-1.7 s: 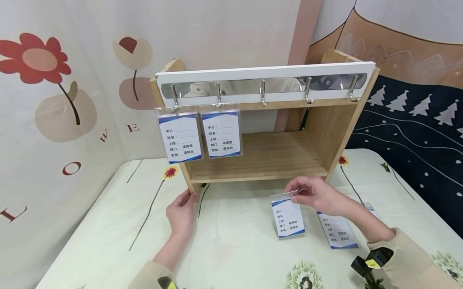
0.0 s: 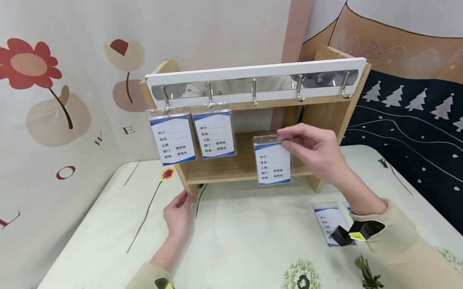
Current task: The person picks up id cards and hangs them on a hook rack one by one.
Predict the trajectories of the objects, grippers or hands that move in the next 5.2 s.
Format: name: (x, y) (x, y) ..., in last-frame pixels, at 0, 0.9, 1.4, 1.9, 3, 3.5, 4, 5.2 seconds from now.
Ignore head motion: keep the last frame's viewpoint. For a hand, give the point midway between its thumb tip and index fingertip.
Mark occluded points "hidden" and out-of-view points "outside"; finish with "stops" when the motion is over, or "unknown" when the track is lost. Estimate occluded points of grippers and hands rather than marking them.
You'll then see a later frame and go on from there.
blue and white ID card in clear sleeve: (272, 161) (261, 134) (257, 133) (258, 136) (256, 130) stops
right hand: (276, 140) (266, 112) (257, 105) (257, 104) (267, 110) (283, 122) (296, 155) (321, 188)

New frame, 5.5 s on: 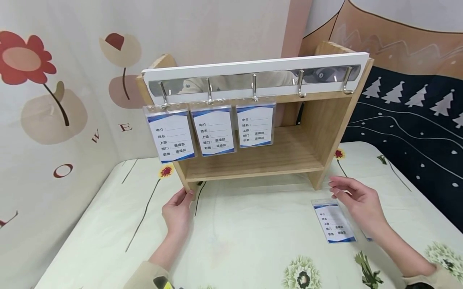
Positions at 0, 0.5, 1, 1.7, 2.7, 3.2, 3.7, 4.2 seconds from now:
blue and white ID card in clear sleeve: (333, 222) (333, 222) (333, 222) (332, 222) (332, 230) (324, 228) (313, 222) (308, 211)
right hand: (327, 186) (329, 192) (328, 203) (325, 203) (322, 210) (316, 205) (307, 198) (302, 188)

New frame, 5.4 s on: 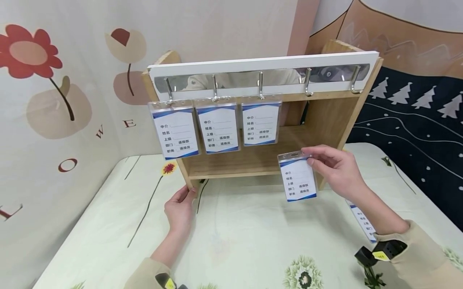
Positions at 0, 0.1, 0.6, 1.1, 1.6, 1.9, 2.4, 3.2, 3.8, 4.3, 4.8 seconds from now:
blue and white ID card in clear sleeve: (297, 177) (298, 175) (299, 165) (301, 150) (306, 129) (306, 126) (308, 129) (307, 128) (300, 122) (304, 121) (299, 119)
right hand: (300, 156) (300, 154) (301, 143) (308, 127) (322, 103) (322, 97) (318, 96) (313, 97) (312, 97) (318, 108) (334, 131)

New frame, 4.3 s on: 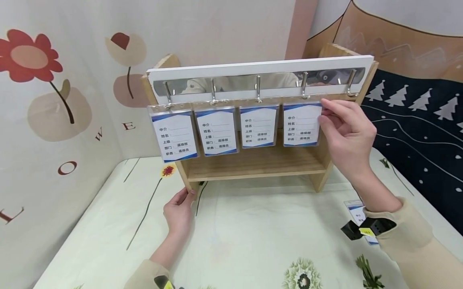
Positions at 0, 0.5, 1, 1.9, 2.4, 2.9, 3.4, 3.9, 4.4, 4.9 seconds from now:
right hand: (315, 110) (331, 133) (340, 157) (350, 192) (359, 202) stops

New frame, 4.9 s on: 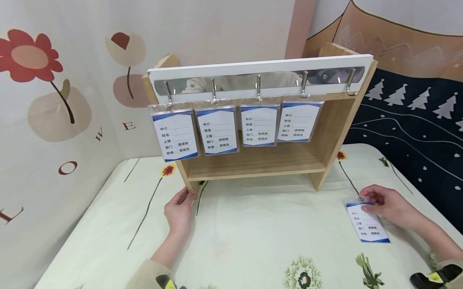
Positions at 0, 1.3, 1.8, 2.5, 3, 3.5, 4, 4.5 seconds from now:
blue and white ID card in clear sleeve: (366, 221) (350, 204) (346, 191) (341, 155) (346, 134) (345, 128) stops
right hand: (356, 202) (345, 185) (344, 173) (346, 135) (356, 110) (356, 106) (361, 97) (359, 98)

